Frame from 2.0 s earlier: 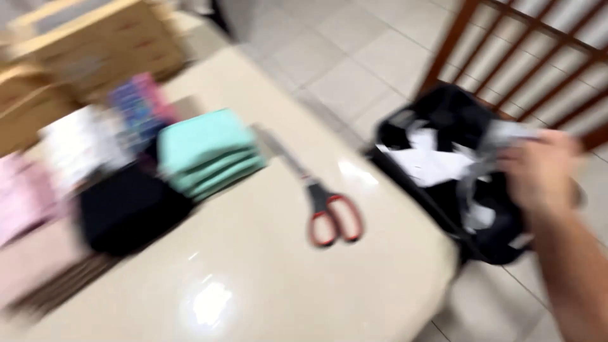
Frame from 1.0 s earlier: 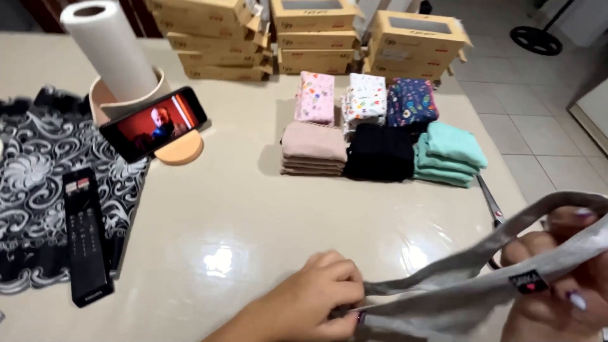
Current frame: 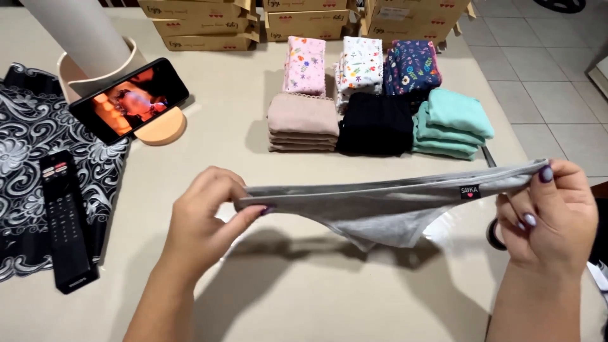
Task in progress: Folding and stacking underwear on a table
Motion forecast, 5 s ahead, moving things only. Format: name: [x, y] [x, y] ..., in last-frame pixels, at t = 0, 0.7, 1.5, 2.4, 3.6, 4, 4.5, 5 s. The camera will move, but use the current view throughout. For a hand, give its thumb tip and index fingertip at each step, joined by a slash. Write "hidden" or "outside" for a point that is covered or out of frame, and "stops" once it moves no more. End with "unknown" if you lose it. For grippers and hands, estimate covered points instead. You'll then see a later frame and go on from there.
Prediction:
gray thong underwear: [388, 211] [356, 187] [336, 278] [340, 271] [338, 256] [347, 263] [345, 264] [329, 245]
left hand: [261, 207]/[244, 206] [232, 181]/[236, 179] [220, 316]/[237, 311] [320, 265]/[328, 242] outside/[353, 298] outside/[359, 295] outside/[362, 299] outside/[362, 310]
right hand: [544, 168]/[544, 173] [503, 174]/[510, 173] [428, 285]/[415, 276] [372, 279]/[363, 270] [367, 291]/[357, 286] [441, 295]/[456, 268] [447, 290]/[451, 266] [321, 289]/[315, 272]

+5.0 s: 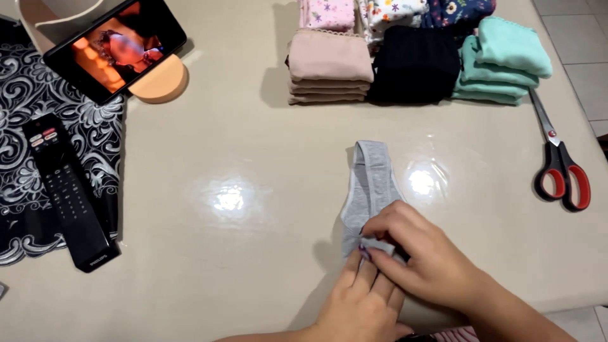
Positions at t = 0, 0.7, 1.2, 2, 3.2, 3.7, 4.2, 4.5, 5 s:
gray thong underwear: [371, 204] [377, 214] [382, 220] [387, 213] [383, 225] stops
left hand: [408, 331]/[406, 268] [366, 259]/[364, 264] [351, 271]/[346, 274] [403, 275]/[402, 257] [402, 268]/[399, 263] [402, 270]/[396, 263] [401, 276]/[402, 266] stops
right hand: [373, 253]/[365, 235] [407, 243]/[395, 236] [411, 247]/[404, 252] [390, 161]/[389, 133] [402, 194]/[384, 180] [381, 175]/[370, 168] [388, 192]/[375, 181] [379, 209]/[374, 179] [382, 201]/[372, 178]

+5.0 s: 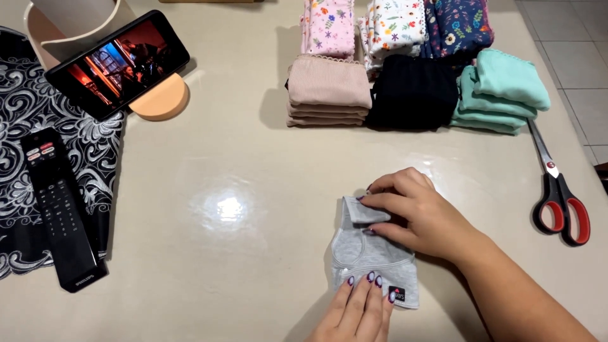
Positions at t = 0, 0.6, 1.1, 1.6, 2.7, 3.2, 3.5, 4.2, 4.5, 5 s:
gray thong underwear: [373, 254] [373, 254] [373, 253] [366, 264] [384, 259] [381, 263] [377, 265] [351, 209] [345, 203] [350, 204]
left hand: [390, 303]/[388, 294] [389, 300]/[382, 290] [387, 304]/[386, 296] [382, 309]/[388, 295] [397, 339]/[377, 277] [372, 299]/[375, 280] [374, 300]/[374, 276] [322, 202]/[327, 185] [318, 181]/[318, 186] [312, 190]/[316, 167]
right hand: [370, 227]/[362, 203] [371, 233]/[359, 208] [368, 222]/[364, 191] [384, 254]/[380, 248] [424, 295]/[403, 282] [414, 302]/[404, 286] [412, 305]/[400, 289] [380, 191]/[372, 172] [373, 179]/[362, 172] [385, 173]/[376, 172]

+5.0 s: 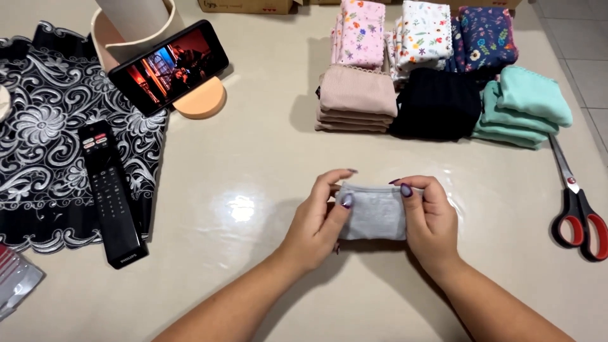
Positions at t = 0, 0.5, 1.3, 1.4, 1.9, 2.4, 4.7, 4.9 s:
gray thong underwear: [374, 214] [371, 212] [353, 156] [352, 158] [349, 151] [356, 155] [354, 161] [354, 161]
white thong underwear: hidden hidden hidden hidden hidden hidden outside [525, 254]
left hand: [341, 199]/[344, 177] [338, 194]/[333, 195] [320, 145]/[314, 131] [319, 143]/[313, 129] [372, 189]/[364, 147] [370, 208]/[353, 150] unknown
right hand: [409, 187]/[399, 185] [400, 185]/[398, 183] [385, 147]/[397, 133] [384, 148]/[392, 136] [379, 148]/[378, 135] [363, 191]/[361, 146] outside [577, 329]/[581, 294]

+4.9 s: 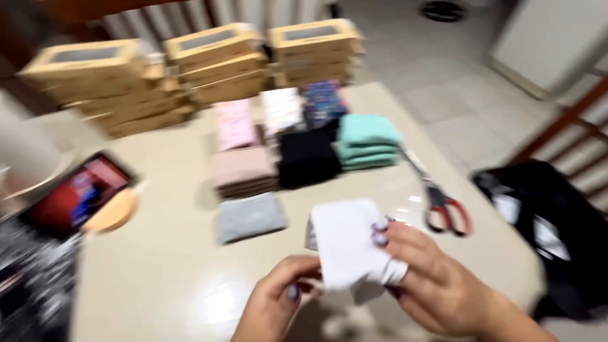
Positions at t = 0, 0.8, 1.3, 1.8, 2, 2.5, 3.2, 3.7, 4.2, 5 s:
white thong underwear: [351, 247] [297, 295] [280, 295] [279, 273] [266, 287] [274, 308] [281, 297] [340, 287] [311, 255] [291, 305]
left hand: [303, 285]/[326, 261] [283, 307]/[293, 271] [255, 292]/[258, 252] [131, 259]/[175, 242] [174, 269]/[193, 263] [275, 313]/[269, 295] [318, 341]/[302, 299] [264, 308]/[255, 305] [181, 275]/[180, 268] outside
right hand: [403, 292]/[389, 263] [325, 278]/[311, 252] [309, 306]/[303, 297] [352, 245]/[348, 243] [342, 262]/[335, 255] [303, 306]/[298, 306] [321, 319]/[318, 323] [451, 189]/[450, 191] [432, 186]/[433, 165] [409, 305]/[403, 315]

